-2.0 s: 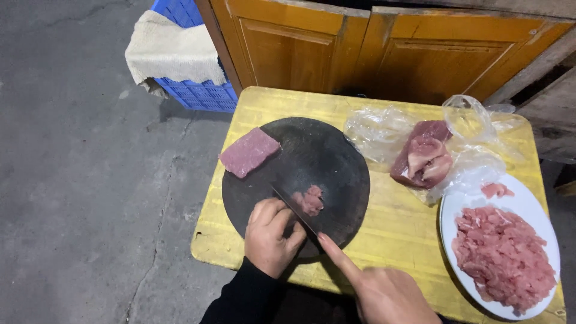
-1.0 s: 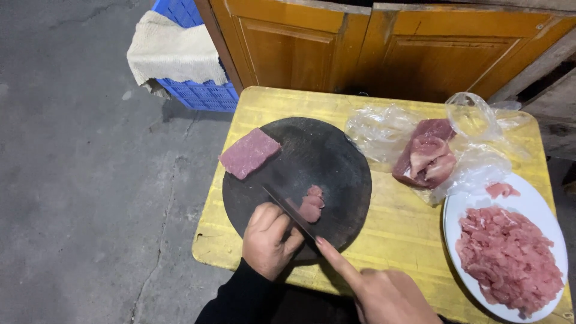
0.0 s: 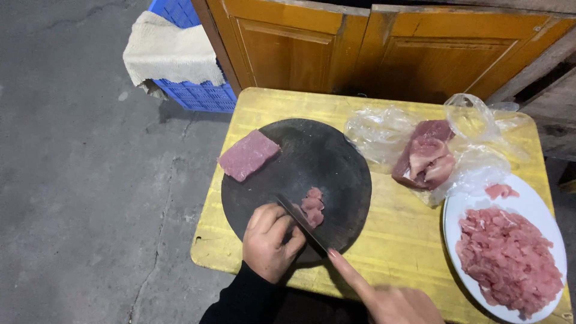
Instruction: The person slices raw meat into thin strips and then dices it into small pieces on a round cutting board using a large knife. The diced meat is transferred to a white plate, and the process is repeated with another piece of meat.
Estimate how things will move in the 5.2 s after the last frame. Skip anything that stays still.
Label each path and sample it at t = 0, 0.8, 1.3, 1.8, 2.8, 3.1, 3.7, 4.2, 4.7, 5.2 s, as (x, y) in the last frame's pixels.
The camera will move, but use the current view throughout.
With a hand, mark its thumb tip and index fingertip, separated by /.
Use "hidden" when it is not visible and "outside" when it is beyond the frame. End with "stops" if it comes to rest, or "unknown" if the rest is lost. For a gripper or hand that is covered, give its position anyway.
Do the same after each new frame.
large dark kitchen knife: (304, 226) (324, 216) (297, 225) (283, 211) (281, 207) (313, 216) (303, 233) (302, 229) (299, 223) (309, 230)
compact pile of thin meat slices: (312, 207) (330, 196) stops
loose pile of thin meat slices: hidden hidden hidden hidden (293, 203) (304, 198) (301, 202) stops
right hand: (377, 308)/(328, 253) (382, 291)/(352, 233) (366, 309)/(324, 253) (358, 287)/(311, 236) (355, 282)/(307, 229) (379, 305)/(338, 241) (372, 309)/(333, 270) (369, 307)/(326, 256) (373, 299)/(325, 251) (385, 305)/(337, 262)

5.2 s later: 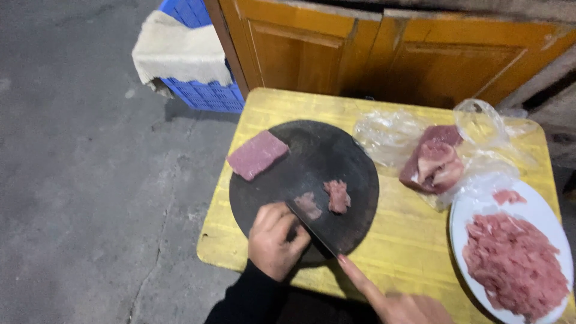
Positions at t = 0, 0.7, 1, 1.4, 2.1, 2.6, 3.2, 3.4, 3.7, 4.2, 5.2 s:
large dark kitchen knife: (314, 231) (302, 226) (307, 230) (303, 225) (289, 209) (324, 228) (299, 224) (300, 223) (305, 226) (312, 232) (289, 215)
right hand: (389, 309)/(341, 264) (375, 308)/(328, 257) (373, 308)/(332, 260) (375, 305)/(329, 254) (360, 289)/(313, 233) (386, 311)/(350, 247) (370, 307)/(324, 249) (375, 307)/(324, 247) (374, 309)/(328, 251) (382, 312)/(335, 260) (368, 300)/(316, 241)

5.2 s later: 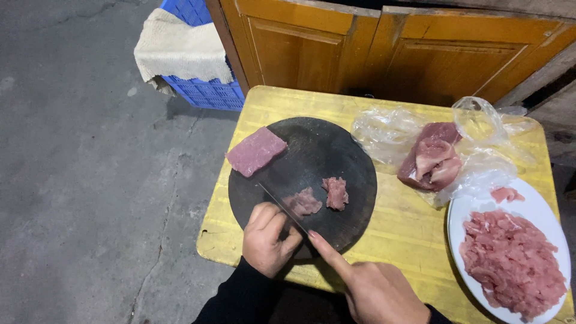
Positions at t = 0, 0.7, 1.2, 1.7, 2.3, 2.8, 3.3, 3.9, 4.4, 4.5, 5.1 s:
large dark kitchen knife: (287, 211) (304, 226) (309, 233) (319, 216) (282, 210) (281, 209) (289, 213) (312, 216) (284, 211) (287, 215) (300, 226)
right hand: (366, 295)/(314, 236) (372, 307)/(328, 250) (379, 312)/(331, 255) (372, 297)/(342, 238) (357, 289)/(308, 235) (355, 284)/(308, 231) (361, 293)/(313, 238) (368, 293)/(336, 236) (361, 291)/(312, 236) (361, 291)/(313, 239) (375, 300)/(321, 242)

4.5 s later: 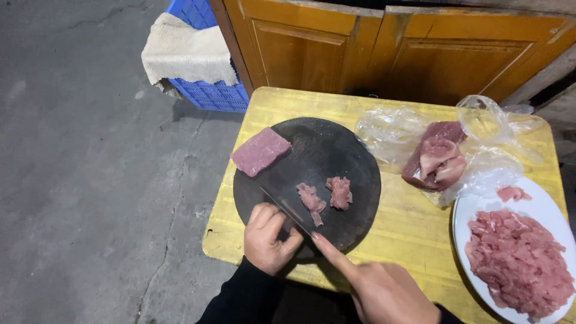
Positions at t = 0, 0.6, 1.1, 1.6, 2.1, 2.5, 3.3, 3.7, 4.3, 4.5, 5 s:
large dark kitchen knife: (290, 212) (303, 224) (313, 231) (324, 214) (296, 226) (300, 228) (298, 227) (298, 222) (286, 215) (294, 222) (299, 227)
right hand: (364, 289)/(315, 236) (377, 298)/(323, 240) (382, 310)/(335, 254) (386, 303)/(352, 239) (368, 301)/(325, 263) (372, 289)/(327, 260) (370, 298)/(324, 256) (370, 302)/(323, 244) (362, 296)/(313, 241) (362, 303)/(320, 251) (368, 306)/(324, 254)

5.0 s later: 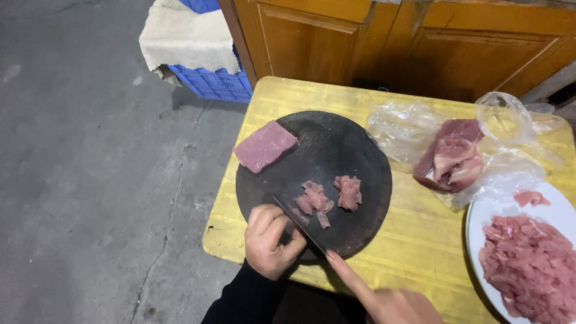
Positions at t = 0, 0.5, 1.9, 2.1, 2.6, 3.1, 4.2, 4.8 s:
large dark kitchen knife: (302, 227) (310, 236) (288, 213) (304, 230) (304, 228) (309, 230) (300, 228) (281, 205)
right hand: (373, 311)/(328, 255) (381, 311)/(337, 268) (360, 294)/(314, 238) (376, 311)/(331, 261) (377, 315)/(329, 256) (377, 316)/(339, 255) (374, 312)/(325, 255) (355, 286)/(307, 230)

